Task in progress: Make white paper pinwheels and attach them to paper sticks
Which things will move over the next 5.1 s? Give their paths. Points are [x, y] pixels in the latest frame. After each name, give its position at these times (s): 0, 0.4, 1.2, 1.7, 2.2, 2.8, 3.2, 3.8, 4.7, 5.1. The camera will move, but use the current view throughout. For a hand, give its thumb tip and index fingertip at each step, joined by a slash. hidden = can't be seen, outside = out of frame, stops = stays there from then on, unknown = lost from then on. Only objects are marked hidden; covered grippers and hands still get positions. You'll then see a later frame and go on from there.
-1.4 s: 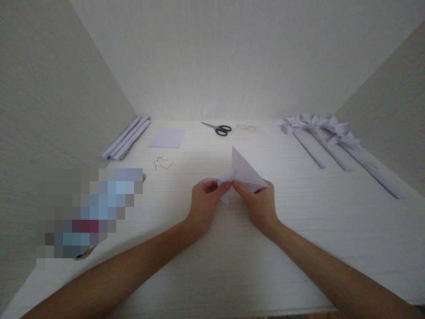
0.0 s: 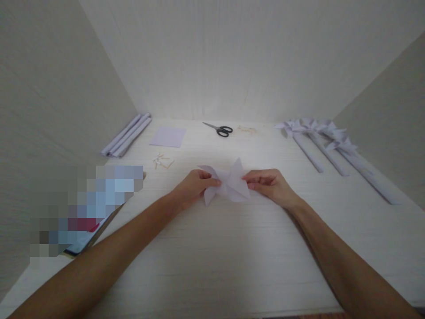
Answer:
left hand: [223, 184]/[223, 184] [225, 190]/[222, 190] [225, 189]/[222, 192] [226, 190]/[224, 192] [226, 191]/[226, 192] [227, 191]/[223, 193] [227, 191]/[222, 193] [229, 192]/[225, 193] [227, 192]/[230, 191] [231, 183]/[233, 184]
right hand: [248, 187]/[243, 180] [245, 195]/[244, 192] [231, 190]/[232, 193] [231, 190]/[231, 193] [230, 190]/[233, 193] [230, 188]/[232, 190] [230, 188]/[232, 190] [229, 188]/[231, 190] [233, 191]/[236, 167] [234, 185]/[242, 163]

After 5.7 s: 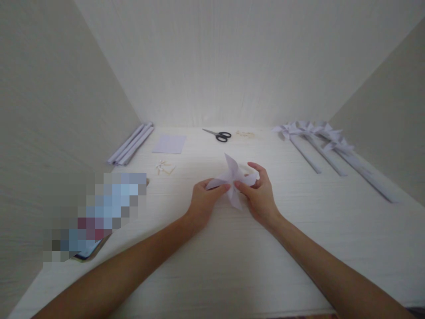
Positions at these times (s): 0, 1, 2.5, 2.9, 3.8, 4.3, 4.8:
white paper pinwheel head: [232, 182] [232, 182] [231, 206] [223, 214] [218, 174] stops
small wooden toothpick piece: hidden hidden hidden hidden [239, 168] [227, 178] [225, 176]
left hand: [230, 185]/[229, 182] [232, 186]/[231, 183] [224, 204]/[229, 192] [211, 215]/[229, 202] [215, 174]/[214, 173] [217, 175]/[215, 175] [217, 177]/[215, 178]
right hand: [236, 182]/[249, 164] [235, 184]/[249, 168] [224, 176]/[227, 177] [176, 170]/[172, 166] [242, 170]/[242, 167] [230, 177]/[229, 182] [228, 178]/[228, 184]

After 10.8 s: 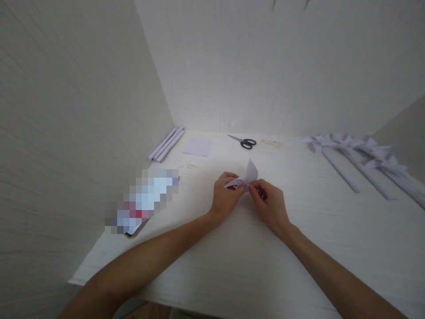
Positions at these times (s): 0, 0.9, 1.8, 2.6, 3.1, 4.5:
white paper pinwheel head: [246, 181] [249, 179] [248, 177] [253, 180] stops
left hand: [245, 184]/[244, 186] [244, 184]/[247, 186] [245, 181]/[239, 177] [250, 185]/[248, 181] [244, 180]/[244, 175] [183, 141]/[180, 139]
right hand: [251, 186]/[249, 191] [249, 187]/[248, 191] [252, 184]/[270, 161] [253, 185]/[264, 166] [255, 183]/[266, 166] [258, 181]/[264, 167]

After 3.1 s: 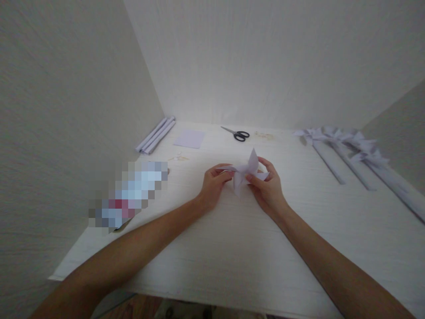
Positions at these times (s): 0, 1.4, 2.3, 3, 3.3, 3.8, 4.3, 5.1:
white paper pinwheel head: [246, 172] [244, 171] [257, 164] [264, 169] [262, 169] [261, 170] [256, 168] [249, 167]
rolled white paper stick: hidden hidden [175, 135] [221, 209] [222, 211] [222, 214] stops
left hand: [235, 173]/[235, 168] [173, 133]/[170, 131] [191, 123]/[191, 119] [240, 177]/[240, 167] [242, 177]/[240, 164] [239, 178]/[245, 172] [246, 181]/[248, 178] [246, 183]/[248, 177]
right hand: [246, 176]/[257, 159] [249, 173]/[256, 160] [260, 167]/[262, 160] [266, 170]/[267, 165] [264, 171]/[266, 164] [263, 171]/[263, 164] [258, 171]/[260, 165] [253, 172]/[257, 163]

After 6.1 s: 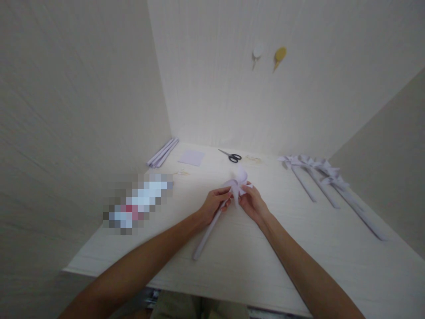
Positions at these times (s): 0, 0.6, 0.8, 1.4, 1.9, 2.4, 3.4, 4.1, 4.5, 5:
white paper pinwheel head: [238, 183] [238, 185] [238, 186] [237, 184] [237, 184] [238, 185] [238, 182] [246, 180] [247, 181] [204, 154]
rolled white paper stick: [213, 222] [213, 223] [213, 223] [213, 222] [212, 222] [212, 221] [217, 217] [225, 216] [228, 220] [217, 181]
left hand: [236, 194]/[238, 194] [236, 195]/[238, 194] [235, 195]/[238, 194] [234, 194]/[238, 194] [234, 194]/[238, 193] [235, 195]/[238, 193] [235, 194]/[235, 189] [236, 212]/[237, 213] [238, 216]/[238, 217] [223, 181]/[221, 182]
right hand: [241, 186]/[244, 182] [240, 187]/[244, 182] [240, 188]/[243, 182] [239, 187]/[241, 183] [239, 187]/[241, 182] [238, 188]/[242, 182] [243, 182]/[240, 184] [250, 178]/[244, 183] [249, 179]/[245, 183] [221, 200]/[226, 198]

